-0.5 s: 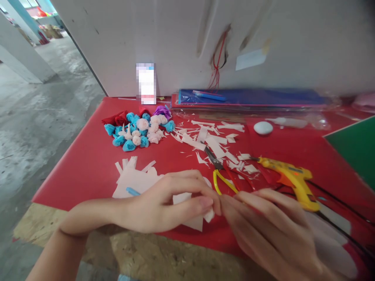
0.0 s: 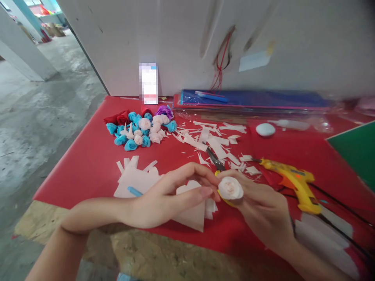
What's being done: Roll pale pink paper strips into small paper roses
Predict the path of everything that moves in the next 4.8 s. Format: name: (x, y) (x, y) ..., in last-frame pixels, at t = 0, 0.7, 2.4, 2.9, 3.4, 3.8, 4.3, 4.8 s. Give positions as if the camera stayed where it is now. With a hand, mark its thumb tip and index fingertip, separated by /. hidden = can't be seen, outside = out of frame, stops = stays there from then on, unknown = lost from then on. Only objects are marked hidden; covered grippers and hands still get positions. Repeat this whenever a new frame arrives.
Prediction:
pale pink paper rose: (230, 189) (227, 199) (220, 193) (221, 202) (220, 200) (217, 197) (216, 200) (217, 203)
left hand: (209, 190)/(219, 190) (223, 211)/(209, 214) (216, 218)/(214, 210) unknown
right hand: (220, 187)/(220, 202) (216, 192)/(209, 190) (212, 207)/(207, 227) (207, 220)/(198, 217) (211, 220)/(204, 219) (211, 218)/(202, 228) (213, 214)/(208, 230) (213, 212)/(213, 221)

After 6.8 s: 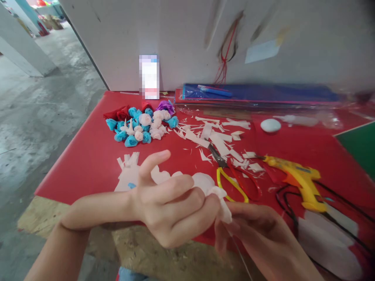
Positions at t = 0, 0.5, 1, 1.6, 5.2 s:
pale pink paper rose: (221, 201) (221, 202) (225, 202) (223, 208) (214, 232)
left hand: (225, 207)/(211, 197) (217, 208)/(212, 204) (218, 213)/(213, 212) (211, 204)/(208, 203) (220, 214)/(220, 230)
right hand: (221, 222)/(212, 212) (221, 221)/(213, 220) (218, 225)/(206, 220) (215, 229)/(211, 230) unknown

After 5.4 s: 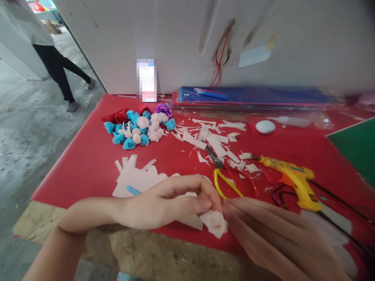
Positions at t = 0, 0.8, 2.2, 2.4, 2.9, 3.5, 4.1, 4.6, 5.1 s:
pale pink paper rose: (215, 223) (202, 213) (212, 211) (211, 216) (207, 217) (203, 220) (214, 208) (216, 216) (210, 220)
left hand: (208, 200)/(218, 214) (208, 220)/(213, 224) (208, 220)/(220, 211) (215, 223)/(223, 212) (207, 219)/(221, 211) (202, 193)/(217, 210) (217, 227)/(228, 204) (212, 219)/(231, 215) (215, 216)/(213, 221)

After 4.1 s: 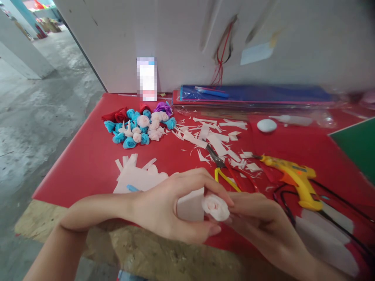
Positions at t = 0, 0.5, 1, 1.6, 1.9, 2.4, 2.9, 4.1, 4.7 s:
pale pink paper rose: (216, 208) (218, 216) (212, 220) (203, 228) (204, 227) (210, 232) (210, 226) (193, 171) (190, 172)
left hand: (218, 226)/(230, 204) (214, 218)/(233, 215) (216, 215)/(214, 220) (213, 229)/(214, 230) (214, 214)/(220, 233) (215, 227)/(219, 232) (212, 217)/(221, 223) (177, 179)/(180, 176) (179, 178)/(181, 181)
right hand: (220, 214)/(218, 233) (220, 214)/(214, 224) (218, 217)/(213, 230) (218, 227)/(221, 248) (220, 226)/(221, 245) (222, 229)/(220, 248) (218, 222)/(213, 238) (195, 177)/(196, 186) (190, 177)/(192, 185)

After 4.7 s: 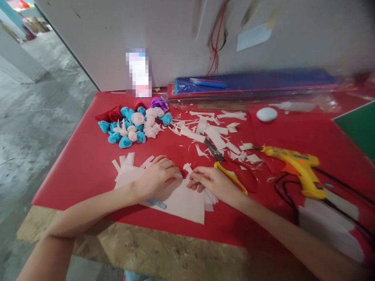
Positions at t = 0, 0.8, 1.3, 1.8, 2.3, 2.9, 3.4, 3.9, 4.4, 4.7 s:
pale pink paper rose: (188, 169) (188, 166) (243, 197) (251, 206) (241, 199) (225, 177) (224, 178) (227, 190) (228, 188) (231, 195)
round pale pink paper petal: (176, 177) (175, 169) (202, 177) (220, 180) (230, 182) (213, 164) (213, 165) (220, 175) (220, 171) (222, 176)
left hand: (177, 175)/(180, 178) (171, 162)/(172, 164) (193, 169)/(192, 167) (222, 195)/(227, 177) (221, 191)/(233, 189) (225, 183)/(212, 190) (220, 186)/(215, 195) (222, 197)/(210, 207) (222, 191)/(211, 200) (228, 195)/(207, 201)
right hand: (188, 174)/(191, 181) (190, 172)/(192, 182) (226, 187)/(212, 188) (234, 195)/(219, 195) (228, 192)/(220, 201) (224, 186)/(211, 190) (221, 195)/(205, 202) (226, 208)/(208, 213) (216, 193)/(218, 211) (220, 195)/(224, 212)

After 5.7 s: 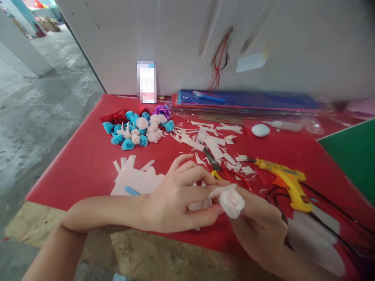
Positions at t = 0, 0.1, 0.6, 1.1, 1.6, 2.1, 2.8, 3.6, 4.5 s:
pale pink paper rose: (232, 202) (230, 202) (224, 203) (223, 211) (222, 204) (215, 182) (223, 182) (214, 179) (213, 188)
round pale pink paper petal: (221, 191) (221, 191) (220, 191) (218, 200) (220, 194) (213, 173) (219, 176) (213, 173) (210, 180)
left hand: (224, 202)/(223, 197) (222, 199)/(218, 199) (221, 201)/(204, 204) (227, 212)/(214, 206) (227, 206)/(208, 210) (216, 190)/(217, 198) (217, 198)/(223, 214) (217, 192)/(218, 199) (213, 194)/(217, 203)
right hand: (221, 198)/(206, 199) (221, 198)/(205, 201) (223, 198)/(210, 200) (221, 197)/(214, 182) (219, 196)/(215, 211) (214, 189)/(211, 201) (215, 195)/(218, 217) (218, 196)/(206, 204) (217, 197)/(212, 210)

